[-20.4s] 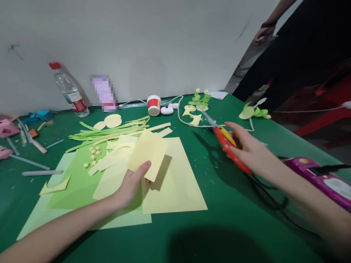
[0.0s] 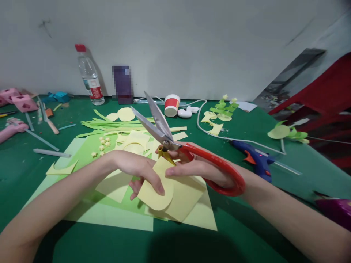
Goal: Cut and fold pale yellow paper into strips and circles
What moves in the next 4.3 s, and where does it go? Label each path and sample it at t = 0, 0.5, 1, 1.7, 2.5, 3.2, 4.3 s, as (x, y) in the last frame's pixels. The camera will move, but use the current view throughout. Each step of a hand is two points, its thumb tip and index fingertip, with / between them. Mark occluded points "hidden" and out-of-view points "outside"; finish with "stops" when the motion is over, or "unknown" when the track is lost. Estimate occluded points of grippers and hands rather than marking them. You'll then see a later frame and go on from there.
scissors with red and yellow handles: hidden (177, 152) (199, 144) (243, 130) (232, 130) hidden (188, 164)
pale yellow paper piece: (171, 190) (174, 191) (183, 156) (195, 144) (187, 157) (179, 141) (165, 120)
left hand: (167, 198)/(146, 192) (173, 195)/(148, 188) (179, 160)/(171, 164) (186, 158)/(165, 164) (187, 152)/(171, 165) (171, 132)/(152, 153) (160, 124)/(160, 149)

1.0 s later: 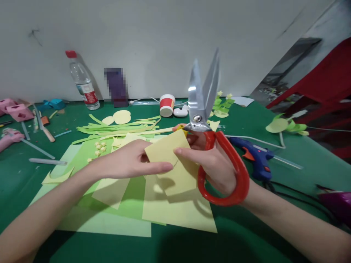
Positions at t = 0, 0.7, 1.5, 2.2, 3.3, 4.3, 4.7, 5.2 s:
scissors with red and yellow handles: (188, 148) (229, 132) (217, 133) hidden (176, 170) (181, 171) stops
pale yellow paper piece: (173, 161) (183, 148) (175, 162) (167, 146) (149, 126) (154, 134) stops
left hand: (169, 165)/(162, 169) (175, 163)/(155, 170) (176, 157)/(162, 170) (158, 137)/(141, 159) (143, 131)/(146, 156) (152, 148)/(152, 181) (151, 145)/(154, 182) (149, 144)/(148, 178)

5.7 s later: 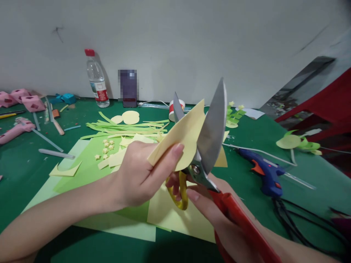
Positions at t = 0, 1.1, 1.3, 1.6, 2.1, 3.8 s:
pale yellow paper piece: (184, 137) (180, 137) (179, 137) (183, 137) (178, 139) (172, 135)
left hand: (182, 148)/(176, 180) (181, 144)/(167, 177) (182, 144)/(168, 173) (183, 147)/(167, 177) (181, 147)/(159, 177) (177, 144)/(159, 158)
right hand: (184, 188)/(173, 186) (188, 184)/(191, 197) (187, 182)/(188, 194) (183, 192)/(173, 183) (189, 187)/(177, 189) (195, 180)/(185, 182)

